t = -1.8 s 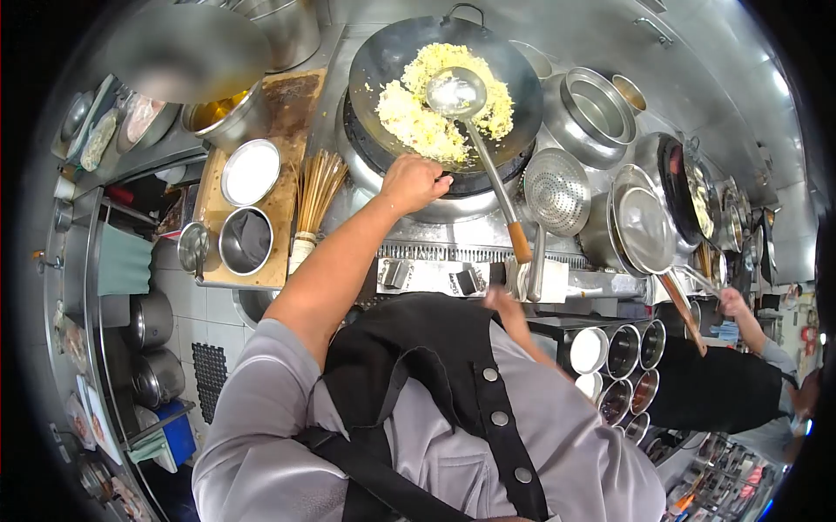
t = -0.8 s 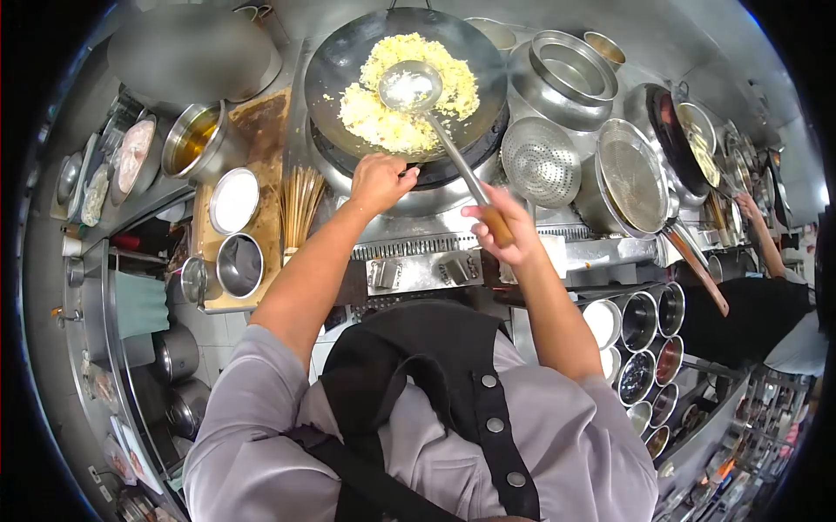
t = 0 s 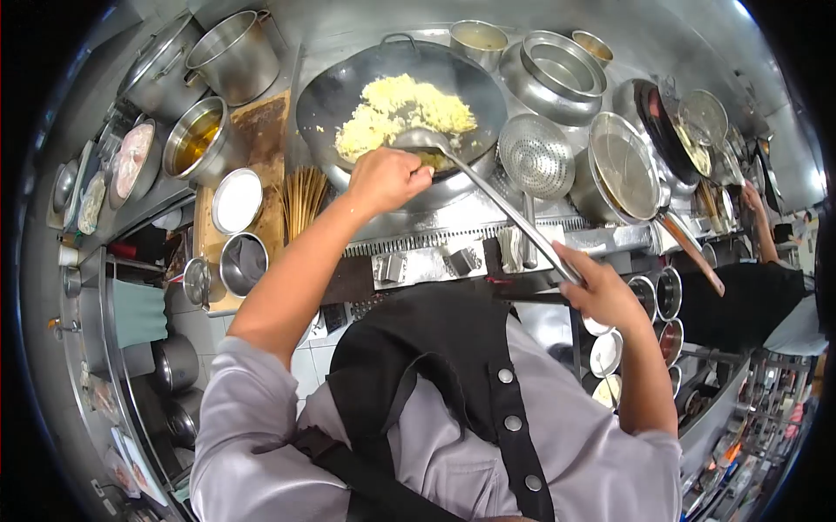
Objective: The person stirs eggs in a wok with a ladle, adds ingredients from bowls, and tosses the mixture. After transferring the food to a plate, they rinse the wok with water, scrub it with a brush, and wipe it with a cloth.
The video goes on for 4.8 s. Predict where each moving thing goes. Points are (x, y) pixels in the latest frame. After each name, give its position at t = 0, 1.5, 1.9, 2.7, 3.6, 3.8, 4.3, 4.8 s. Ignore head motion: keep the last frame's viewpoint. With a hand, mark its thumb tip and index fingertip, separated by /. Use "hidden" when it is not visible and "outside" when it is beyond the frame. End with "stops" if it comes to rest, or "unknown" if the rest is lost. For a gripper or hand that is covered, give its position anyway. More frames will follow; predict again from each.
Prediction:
long steel ladle with wooden handle: (486, 189) (439, 101) (438, 93) (454, 82) (473, 183) (485, 174) (477, 157) (462, 147)
left hand: (432, 172)/(409, 180) (438, 164)/(419, 173) (433, 168)/(415, 173) (430, 167)/(413, 171) (429, 170)/(409, 179) (436, 176)/(416, 186) (436, 188)/(416, 197) (437, 206)/(415, 215)
right hand: (560, 281)/(554, 238) (462, 154)/(462, 140) (449, 152)/(453, 135) (472, 116)/(470, 108) (553, 264)/(539, 223) (556, 255)/(548, 216) (538, 244)/(532, 207) (525, 240)/(519, 206)

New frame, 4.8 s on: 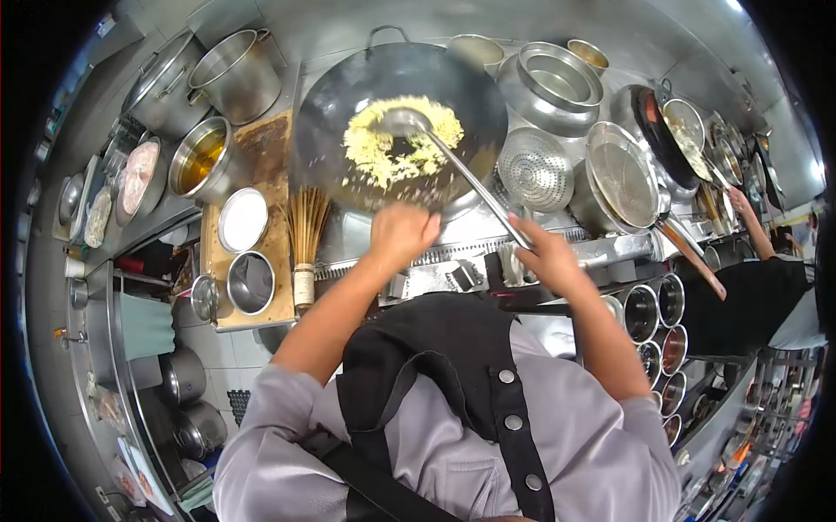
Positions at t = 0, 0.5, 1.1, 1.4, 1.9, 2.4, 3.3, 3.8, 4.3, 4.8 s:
black wok: (400, 127) (400, 139) (388, 127) (393, 161) (455, 273) (474, 303) (454, 288) (413, 264) (414, 255) (446, 283)
long steel ladle with wooden handle: (460, 166) (460, 149) (526, 184) (549, 232) (547, 254) stops
small steel bowl: hidden hidden hidden hidden outside outside outside (657, 398) (509, 297) outside
left hand: (437, 225)/(416, 234) (432, 243)/(413, 251) (427, 201)/(411, 206) (431, 253)/(409, 257) (452, 345)/(432, 345) (464, 344)/(451, 329) (468, 363)/(455, 353) (461, 368)/(461, 349) (459, 372)/(458, 359) (455, 354)/(461, 327)
right hand: (523, 256)/(517, 223) (515, 244)/(515, 210) (518, 308)/(535, 279) (536, 320)/(553, 297) (499, 431)/(510, 417) outside outside (610, 467)/(602, 445) (537, 329)/(516, 327) outside

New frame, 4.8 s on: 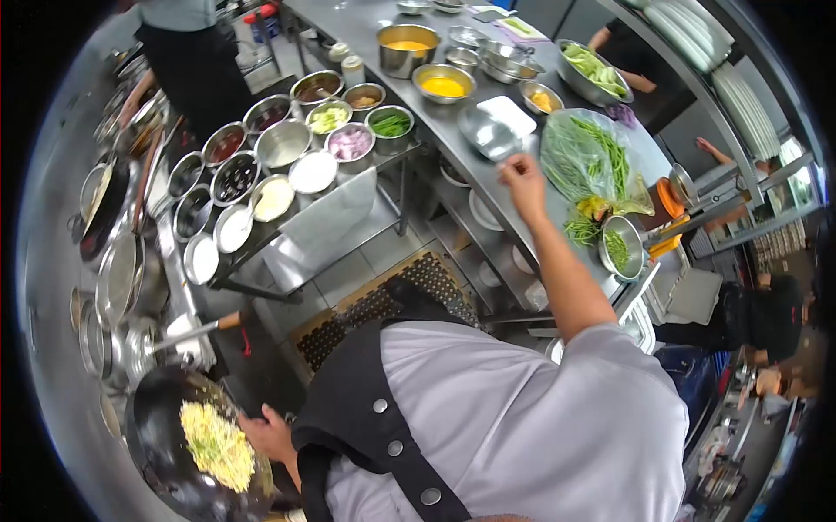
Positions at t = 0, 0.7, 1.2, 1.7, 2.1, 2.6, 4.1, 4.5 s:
black wok: (202, 444) (194, 423) (190, 418) (186, 424) (194, 447) (205, 470) (191, 428) (190, 424)
small steel bowl: (491, 132) (495, 43) hidden hidden hidden hidden hidden hidden
squeeze bottle of dark sauce: (338, 56) (338, 56) (336, 57) (342, 21) (300, 80) (196, 361) (354, 24) (341, 50)
right hand: (497, 165)/(503, 166) (478, 38)/(478, 38) (331, 59)/(335, 46) (340, 10)/outside (290, 87)/(286, 59) (217, 347)/(184, 340) (342, 35)/(361, 16) (334, 60)/(342, 49)

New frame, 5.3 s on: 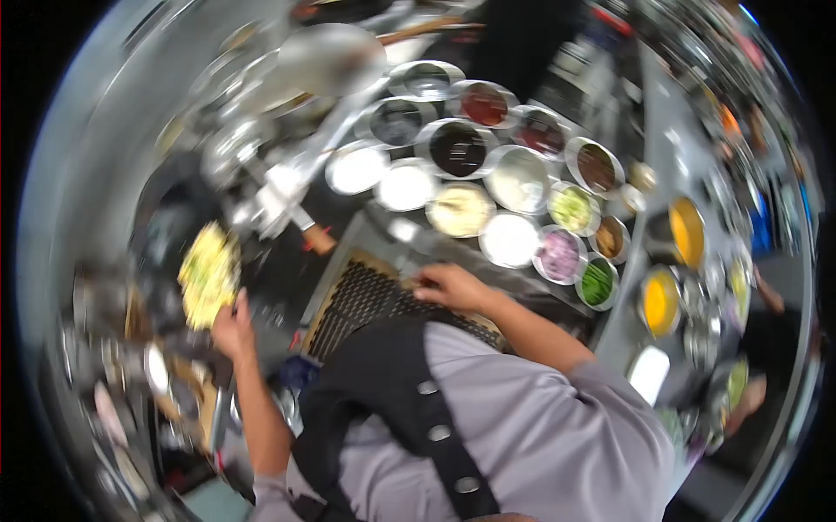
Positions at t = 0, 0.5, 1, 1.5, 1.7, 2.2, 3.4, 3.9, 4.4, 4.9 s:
black wok: (193, 261) (134, 257) (138, 230) (141, 226) (136, 233) (135, 248) (135, 247) (142, 252) (145, 256) (148, 262)
long steel ladle with wooden handle: (272, 189) (272, 189) (272, 189) (272, 189) (264, 180) (180, 212) (170, 220) (161, 226) (158, 226) (160, 234)
left hand: (240, 292)/(234, 312) (181, 271)/(177, 281) (169, 247)/(167, 264) (170, 247)/(167, 262) (169, 247)/(166, 263) (167, 249)/(171, 264) (181, 267)/(183, 282) (192, 279)/(193, 295) (196, 283)/(195, 298) (192, 290)/(192, 305)
right hand: (421, 294)/(422, 283) (371, 252)/(374, 254) (332, 243)/(332, 228) (330, 230)/(335, 232) (303, 217)/(308, 219) (226, 232)/(217, 209) (208, 232)/(201, 216) (200, 238)/(190, 222) (197, 235)/(183, 221) (199, 241)/(189, 227)

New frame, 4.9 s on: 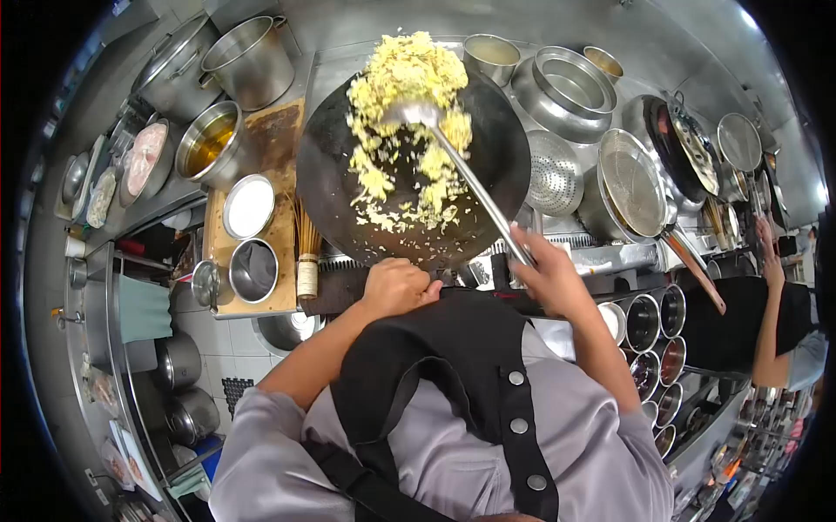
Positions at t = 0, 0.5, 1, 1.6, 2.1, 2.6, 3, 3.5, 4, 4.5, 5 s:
black wok: (414, 164) (412, 162) (406, 152) (413, 129) (420, 121) (420, 109) (423, 108) (412, 139) (411, 147) (416, 164) (412, 149)
long steel ladle with wooden handle: (464, 170) (473, 177) (475, 195) (491, 209) (527, 138) (461, 117) (501, 178) (477, 160) (466, 153) (471, 162) (501, 146)
left hand: (438, 268)/(415, 271) (432, 270)/(412, 277) (437, 254)/(410, 261) (440, 211)/(414, 219) (429, 189)/(405, 197) (425, 178)/(406, 185) (429, 178)/(409, 185) (452, 248)/(430, 256) (444, 257)/(422, 265) (442, 275)/(418, 279) (438, 260)/(411, 265)
right hand: (519, 268)/(514, 232) (533, 285)/(531, 248) (540, 293)/(536, 259) (554, 295)/(550, 260) (520, 206)/(530, 183) (467, 167)/(473, 148) (549, 260)/(542, 224) (524, 254)/(520, 221) (518, 253)/(515, 218) (525, 257)/(522, 219) (532, 256)/(535, 221)

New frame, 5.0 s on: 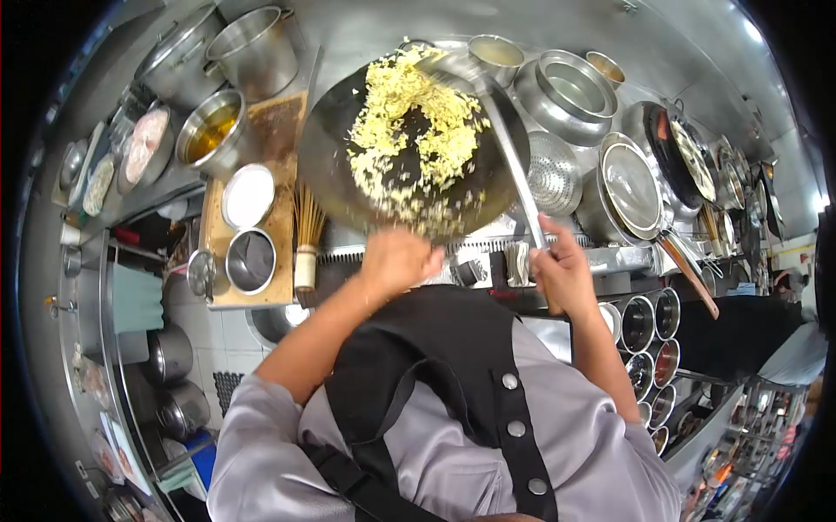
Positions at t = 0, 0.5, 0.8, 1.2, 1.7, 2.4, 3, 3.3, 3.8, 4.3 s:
black wok: (415, 144) (419, 113) stops
long steel ladle with wooden handle: (506, 144) (467, 118) (449, 132) (485, 114) (439, 137) (440, 115) (508, 146) (523, 179) (507, 190) (504, 188)
dark grey cloth: (255, 258) (255, 258) (255, 258) (255, 258) (255, 249) (356, 286) (389, 190) (395, 188) (374, 197) (380, 183)
left hand: (439, 254)/(413, 258) (346, 349)/(343, 341) (334, 354)/(329, 348) (240, 299)/(234, 297) (265, 249)/(234, 244) (334, 273)/(361, 261) (357, 173)/(385, 171) (367, 169)/(387, 164) (345, 188)/(381, 179) (351, 177)/(383, 170)
right hand: (533, 253)/(536, 218) (496, 209)/(498, 178) (473, 195)/(472, 176) (491, 169)/(496, 154) (459, 182)/(462, 169) (464, 163)/(462, 141) (552, 261)/(555, 226) (554, 278)/(560, 248) (538, 289)/(545, 257) (534, 288)/(541, 256)

